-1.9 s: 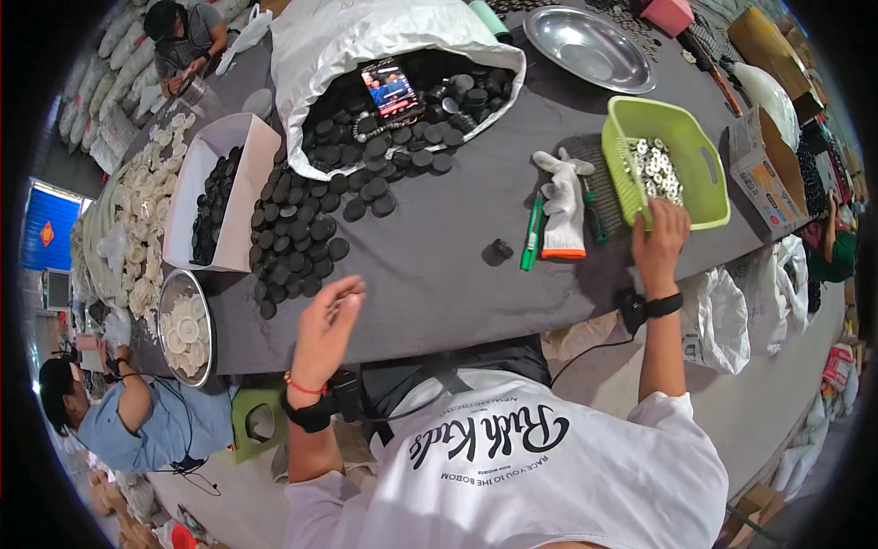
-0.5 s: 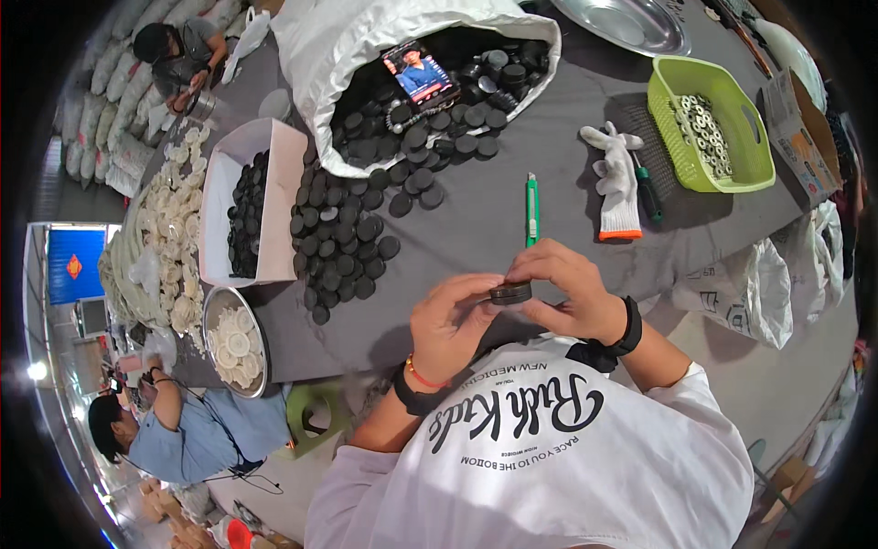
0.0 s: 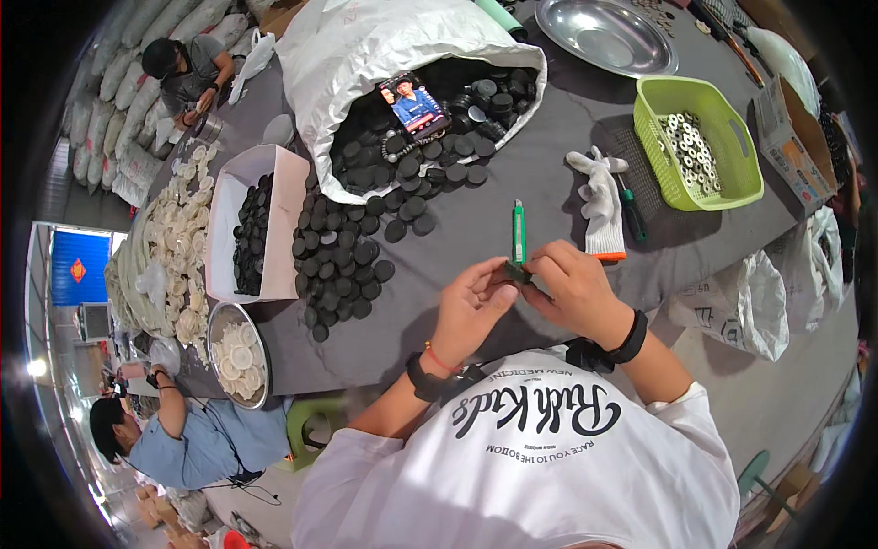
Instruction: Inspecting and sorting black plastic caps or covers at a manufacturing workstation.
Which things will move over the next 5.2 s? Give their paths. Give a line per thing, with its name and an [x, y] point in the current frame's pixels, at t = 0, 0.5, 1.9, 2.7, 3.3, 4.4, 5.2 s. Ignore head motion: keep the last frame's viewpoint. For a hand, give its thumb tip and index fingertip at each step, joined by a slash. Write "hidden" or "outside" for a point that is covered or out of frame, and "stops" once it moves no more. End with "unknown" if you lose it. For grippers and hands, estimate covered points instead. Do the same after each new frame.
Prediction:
green utility knife: [519, 235] [519, 235] [519, 235] [519, 235] [514, 239] [558, 237] [547, 247]
black plastic cap: [517, 273] [452, 288] [583, 193] [586, 27] stops
black plastic cap: hidden hidden hidden hidden hidden [381, 220] [475, 286]
left hand: [509, 285]/[508, 266] [451, 292]/[454, 290] [434, 289]/[450, 289] [413, 275]/[444, 270] [425, 216]/[382, 199] [390, 214]/[381, 207] [477, 299]/[467, 276]
right hand: [526, 295]/[528, 275] [475, 300]/[475, 281] [591, 195]/[587, 184] [535, 117]/[529, 111] [509, 221]/[515, 180] [538, 271]/[551, 243] [512, 296]/[505, 261]

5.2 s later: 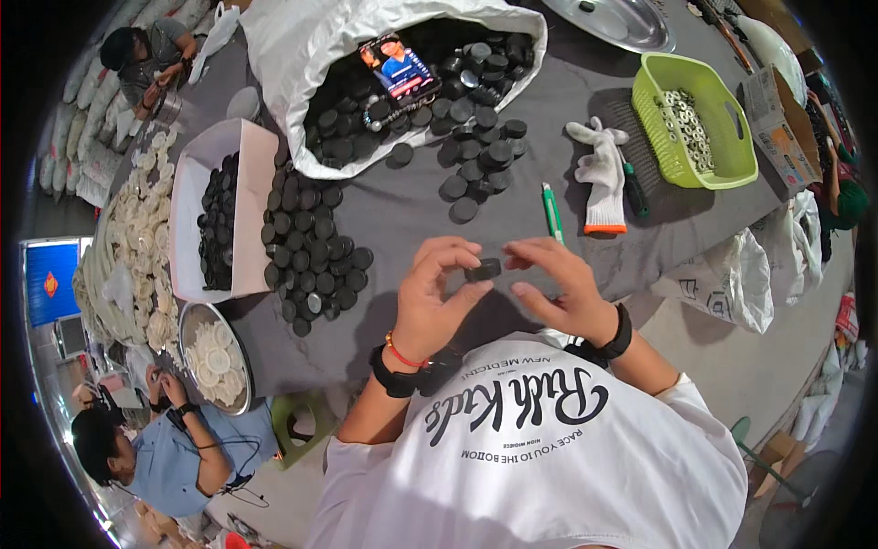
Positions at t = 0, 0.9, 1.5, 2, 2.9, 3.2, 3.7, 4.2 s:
black plastic cap: [483, 270] [475, 279] [473, 290] [460, 289] [446, 298] [449, 296] [447, 290] [448, 288]
left hand: [484, 284]/[474, 260] [480, 305]/[457, 270] [473, 314]/[457, 281] [457, 310]/[455, 269] [447, 319]/[433, 282] [447, 316]/[433, 278] stops
right hand: [522, 280]/[515, 243] [491, 309]/[486, 264] [500, 284]/[484, 248] [475, 309]/[468, 247] [494, 346]/[510, 338] [491, 340]/[514, 333] [486, 328]/[508, 320] [484, 324]/[493, 315]

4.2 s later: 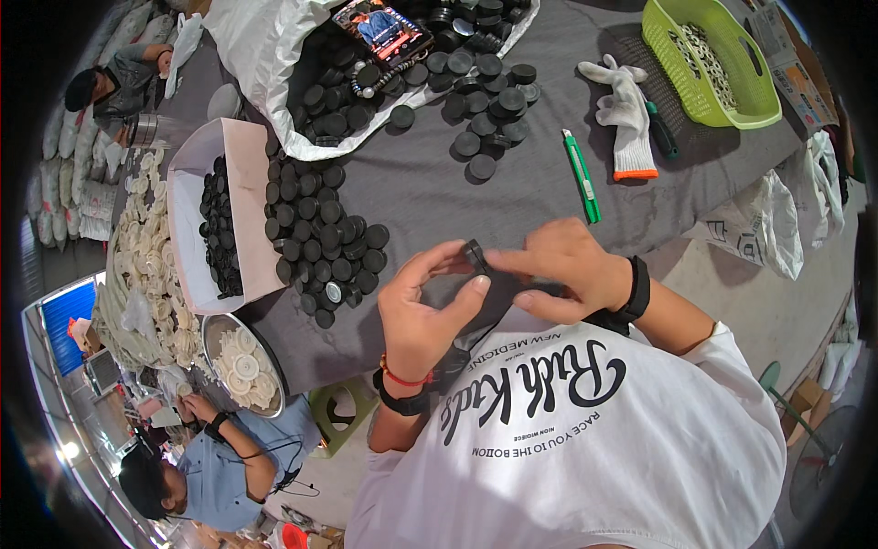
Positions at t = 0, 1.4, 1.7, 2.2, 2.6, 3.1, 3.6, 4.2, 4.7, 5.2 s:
black plastic cap: [476, 257] [499, 248] [489, 253] [484, 253] [496, 249] [478, 238] [467, 235] [461, 255] [455, 271] [438, 274]
black plastic cap: hidden hidden hidden hidden hidden [492, 141] [492, 141] [495, 168] [496, 241] [476, 245]
left hand: [479, 282]/[460, 244] [492, 266]/[481, 232] [493, 279]/[466, 241] [489, 279]/[461, 240] [490, 272]/[470, 232] [480, 261]/[448, 229] [469, 254]/[435, 224] [464, 231]/[460, 216] [494, 256]/[477, 229] [477, 262]/[463, 234]
right hand: [522, 294]/[531, 282] [513, 277]/[490, 219] [542, 299]/[523, 266] [547, 282]/[565, 274] [505, 274]/[513, 247] [497, 271]/[505, 249] [519, 267]/[561, 263] [506, 189]/[514, 168] [517, 267]/[524, 247] [529, 276]/[556, 268]

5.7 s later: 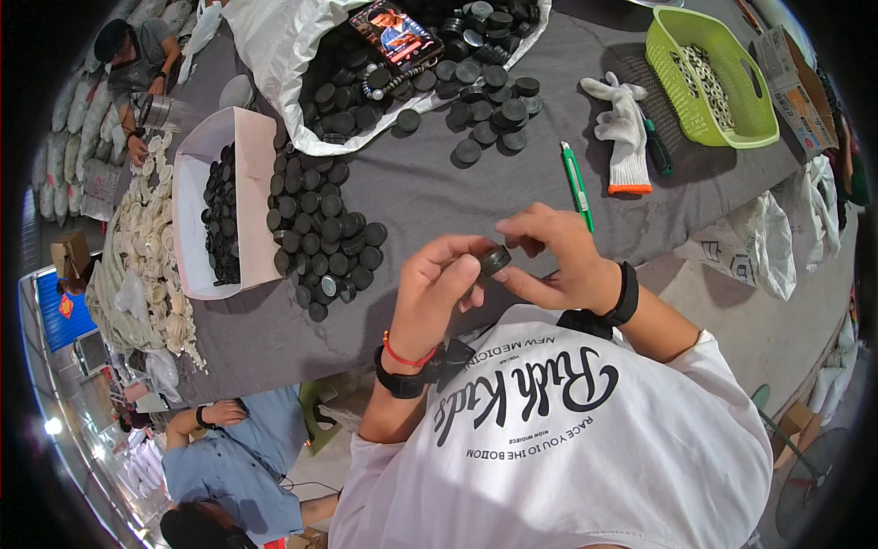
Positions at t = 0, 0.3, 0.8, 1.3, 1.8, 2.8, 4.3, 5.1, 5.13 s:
black plastic cap: [428, 269] [425, 267] [420, 265] [442, 253] hidden hidden hidden hidden hidden
black plastic cap: [492, 259] [486, 239] [456, 232] [428, 225] [431, 241] [437, 272] hidden hidden hidden
black plastic cap: [512, 141] [512, 141] [512, 141] [513, 141] [504, 229] [480, 251] [470, 231] [426, 255] [429, 255]
black plastic cap: [466, 152] [466, 152] [466, 152] [466, 152] [466, 152] [466, 152] [466, 152] [471, 182] [476, 187]
left hand: [469, 261]/[485, 246] [481, 258]/[468, 233] [453, 244]/[442, 227] [395, 230]/[439, 210] [482, 249]/[482, 230] [476, 268]/[470, 247] [467, 248]/[474, 238] [443, 235]/[461, 228] [451, 233]/[465, 226]
right hand: [501, 275]/[507, 247] [496, 257]/[507, 238] [511, 277]/[540, 268] [507, 160]/[523, 144] [515, 257]/[499, 207] [530, 294]/[531, 274] [521, 269]/[545, 260] [481, 195]/[478, 165] [482, 208]/[480, 176]

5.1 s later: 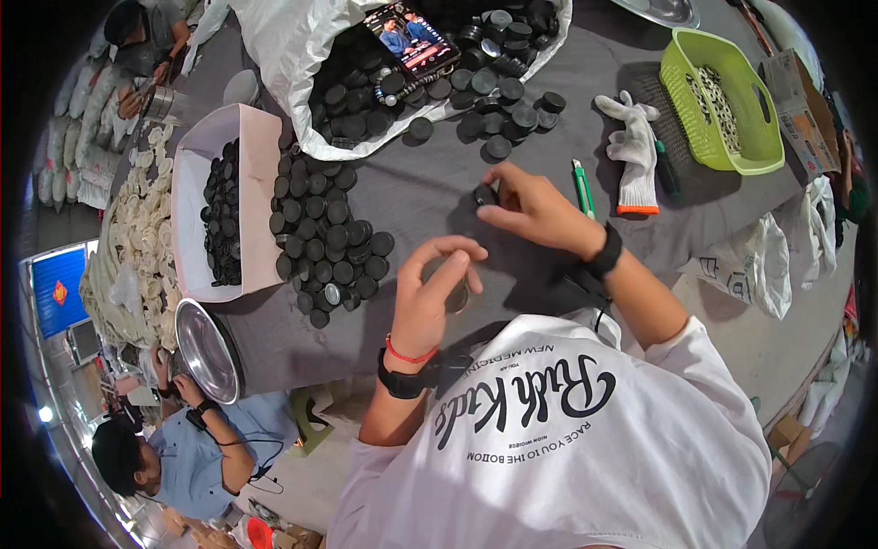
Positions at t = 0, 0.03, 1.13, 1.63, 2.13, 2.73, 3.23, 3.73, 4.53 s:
black plastic cap: [484, 196] [490, 202] [370, 272] hidden hidden hidden hidden hidden hidden
black plastic cap: [524, 117] [524, 117] [531, 117] [524, 269] [485, 251] [419, 285] hidden hidden hidden
black plastic cap: hidden hidden hidden [532, 124] [532, 124] [507, 147] [531, 279] [519, 280] [521, 295]
left hand: [457, 253]/[474, 245] [465, 250]/[478, 243] [334, 245]/[366, 231] [508, 280]/[507, 258] [460, 250]/[475, 244] [410, 245]/[419, 233] [511, 283]/[506, 265] [498, 279]/[494, 266] [497, 288]/[499, 277]
right hand: [493, 210]/[492, 178] [495, 224]/[493, 190] [528, 130]/[540, 106] [526, 306]/[508, 236] [520, 289]/[506, 243] [504, 167]/[508, 137] [537, 312]/[523, 250] [541, 319]/[556, 300] [527, 311]/[507, 266]

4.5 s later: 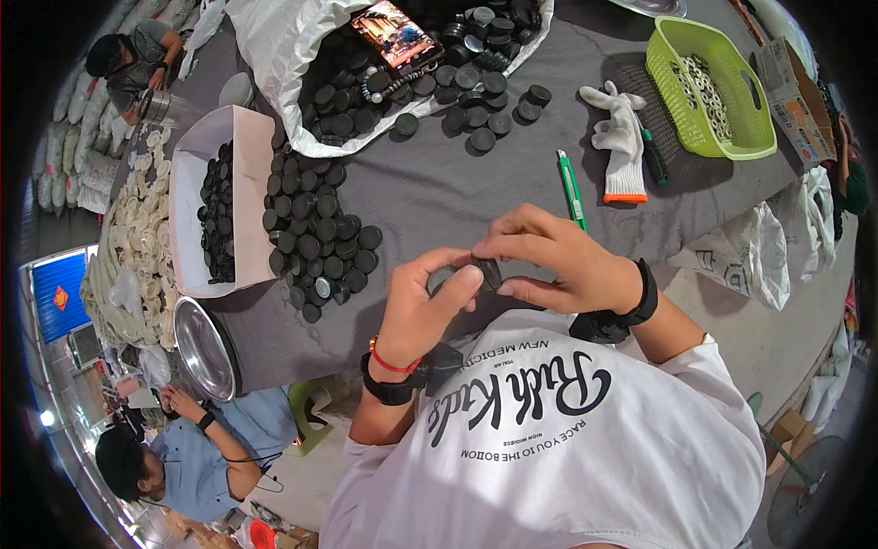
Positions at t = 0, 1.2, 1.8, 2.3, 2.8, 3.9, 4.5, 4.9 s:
black plastic cap: [486, 270] [312, 265] hidden hidden hidden hidden hidden hidden
black plastic cap: [539, 95] [528, 96] [479, 223] [488, 259] [487, 261] [452, 274] [445, 286] hidden
black plastic cap: [528, 111] [528, 111] [528, 111] [528, 111] [528, 111] [504, 253] [488, 255] [445, 240]
left hand: [475, 273]/[480, 264] [287, 242]/[314, 227] [459, 249]/[476, 242] [476, 261]/[483, 252] [476, 266]/[482, 258] [497, 263]/[497, 255] [485, 274]/[481, 259] [433, 248]/[455, 250]
right hand: [506, 295]/[482, 250] [535, 112]/[536, 81] [495, 233]/[490, 200] [522, 286]/[537, 271] [535, 273]/[536, 251] [520, 285]/[495, 231] [553, 303]/[582, 283] [518, 227]/[514, 192]

